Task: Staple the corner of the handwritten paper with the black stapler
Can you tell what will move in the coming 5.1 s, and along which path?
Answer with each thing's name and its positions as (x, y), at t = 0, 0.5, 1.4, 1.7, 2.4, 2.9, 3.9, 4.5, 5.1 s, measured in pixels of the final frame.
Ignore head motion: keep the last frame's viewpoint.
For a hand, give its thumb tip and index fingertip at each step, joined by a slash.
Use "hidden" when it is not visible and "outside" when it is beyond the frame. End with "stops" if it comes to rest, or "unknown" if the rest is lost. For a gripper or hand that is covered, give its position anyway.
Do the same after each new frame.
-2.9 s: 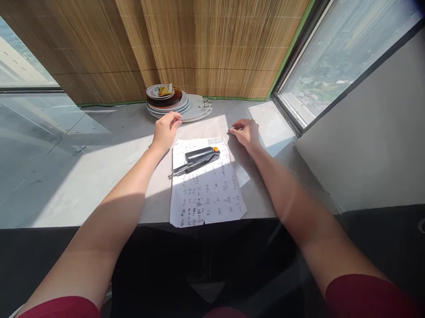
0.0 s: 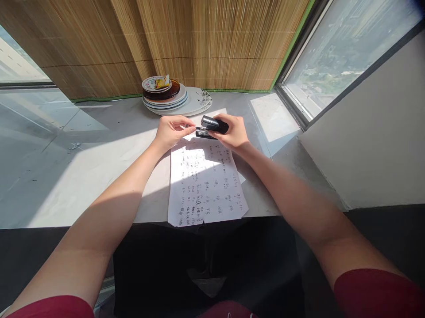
black stapler with orange button: (213, 127) (214, 128) (213, 135) (212, 136) (229, 126) (227, 127) (224, 129) (225, 129) (233, 121)
handwritten white paper: (205, 180) (205, 180) (205, 180) (205, 180) (194, 179) (189, 179) (190, 180) (190, 180) (209, 183)
left hand: (199, 130)/(195, 127) (201, 132)/(197, 128) (204, 140)/(203, 122) (204, 140)/(202, 128) (194, 144)/(209, 140) (198, 148)/(216, 142) (201, 149)/(215, 144) (196, 149)/(213, 143) (187, 134)/(203, 126)
right hand: (209, 132)/(209, 126) (210, 133)/(210, 126) (209, 140)/(209, 132) (203, 141)/(206, 133) (222, 129)/(221, 122) (219, 130)/(217, 124) (218, 131)/(214, 130) (223, 131)/(218, 125) (232, 125)/(233, 120)

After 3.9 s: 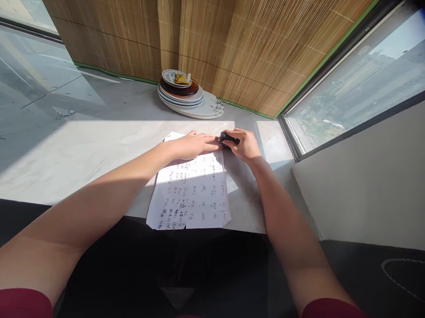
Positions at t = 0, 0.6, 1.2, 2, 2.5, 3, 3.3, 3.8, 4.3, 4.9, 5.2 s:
black stapler with orange button: (229, 140) (229, 140) (240, 135) (227, 160) (173, 154) (173, 154) (173, 154) (173, 154) (173, 154) (211, 154) (211, 152)
handwritten white paper: (191, 181) (190, 181) (216, 185) stops
left hand: (206, 153)/(220, 152) (200, 152)/(217, 150) (196, 135)/(213, 132) (173, 111)/(166, 110) (167, 101)/(156, 106) (52, 76)/(63, 97) (96, 76)/(97, 96) (188, 123)/(185, 125) (199, 146)/(198, 148) (198, 140)/(198, 142) (197, 139)/(199, 141)
right hand: (225, 141)/(221, 139) (229, 142)/(226, 134) (239, 139)/(241, 134) (226, 156)/(230, 155) (229, 143)/(233, 138) (164, 133)/(169, 123) (168, 135)/(173, 121) (214, 141)/(216, 131) (221, 135)/(218, 139) (215, 158)/(216, 156) (214, 156)/(213, 151)

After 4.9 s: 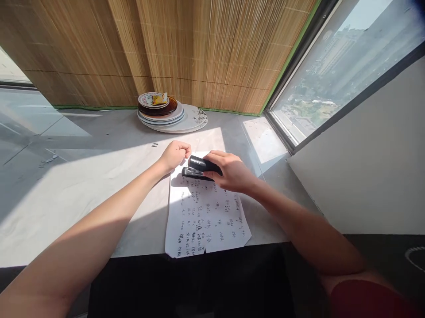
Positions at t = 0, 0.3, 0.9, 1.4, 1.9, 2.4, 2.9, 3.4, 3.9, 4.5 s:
black stapler with orange button: (203, 167) (202, 166) (205, 168) (205, 168) (205, 168) (205, 168) (204, 165) (211, 147) (208, 149) (204, 150)
left hand: (185, 157)/(186, 159) (185, 157)/(186, 158) (184, 157)/(186, 157) (185, 156)/(186, 156) (179, 147)/(176, 141) (179, 148)/(176, 142) (181, 146)/(176, 144) (196, 153)/(184, 148) (196, 154)/(185, 148) (201, 153)/(193, 155)
right hand: (205, 173)/(207, 170) (205, 170)/(203, 165) (225, 152)/(220, 161) (220, 163)/(219, 171) (222, 168)/(224, 169) (225, 148)/(212, 153) (202, 172)/(205, 168) (209, 159)/(206, 145) (209, 156)/(204, 149) (208, 155)/(201, 152)

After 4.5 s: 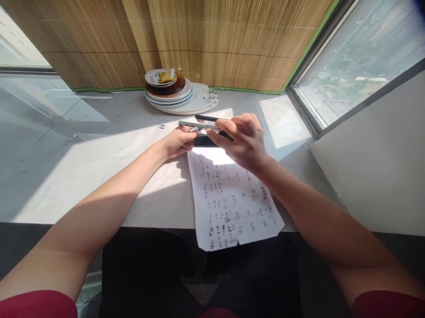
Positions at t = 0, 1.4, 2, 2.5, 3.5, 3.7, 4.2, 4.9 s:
black stapler with orange button: (210, 131) (213, 157) (210, 151) (212, 151) (212, 151) (212, 151) (211, 150) (219, 135)
left hand: (206, 134)/(198, 136) (206, 125)/(201, 122) (207, 129)/(196, 118) (174, 113)/(172, 110) (169, 127)/(174, 125) (173, 119)/(179, 119) (189, 122)/(192, 124) (207, 137)/(206, 135)
right hand: (214, 136)/(207, 133) (215, 167)/(220, 157) (207, 152)/(207, 138) (238, 118)/(238, 119) (243, 112)/(245, 120) (242, 111)/(245, 120) (210, 159)/(212, 151) (221, 142)/(222, 137)

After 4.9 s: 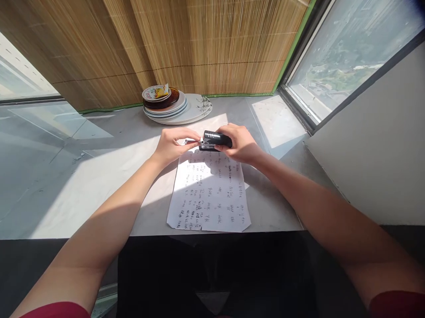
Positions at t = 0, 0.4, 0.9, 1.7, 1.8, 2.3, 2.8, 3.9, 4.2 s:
black stapler with orange button: (215, 140) (217, 139) (218, 139) (219, 143) (223, 137) (239, 130) (232, 134) (229, 136) (228, 136)
handwritten white paper: (209, 188) (209, 188) (209, 188) (209, 188) (209, 188) (200, 192) (194, 193) stops
left hand: (202, 144)/(202, 143) (203, 143)/(200, 141) (203, 143)/(201, 141) (203, 144)/(206, 136) (204, 146)/(209, 137) (202, 153)/(211, 149) (207, 158)/(220, 151) (210, 161)/(221, 152) (209, 161)/(221, 152)
right hand: (217, 147)/(217, 143) (214, 146)/(217, 140) (216, 145)/(218, 140) (212, 151)/(214, 143) (218, 143)/(221, 135) (235, 134)/(239, 130) (226, 138)/(219, 130) (222, 137)/(215, 134) (223, 138)/(216, 136)

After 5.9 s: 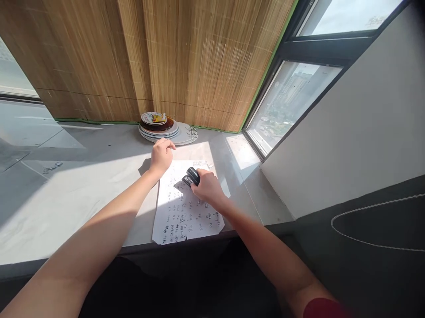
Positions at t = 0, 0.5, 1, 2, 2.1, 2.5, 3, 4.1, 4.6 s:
black stapler with orange button: (192, 178) (225, 182) (225, 182) (225, 182) (225, 182) (225, 182) (225, 182) (186, 179) (187, 180)
left hand: (168, 150)/(175, 152) (179, 154)/(185, 156) (192, 167)/(195, 165) (90, 143)/(94, 152) unknown
right hand: (194, 185)/(196, 182) (230, 164)/(231, 167) (225, 157)/(223, 155) (138, 162)/(136, 151) (139, 162)/(136, 150) (180, 168)/(176, 159) (183, 166)/(180, 158) (196, 181)/(191, 175) (208, 170)/(202, 181)

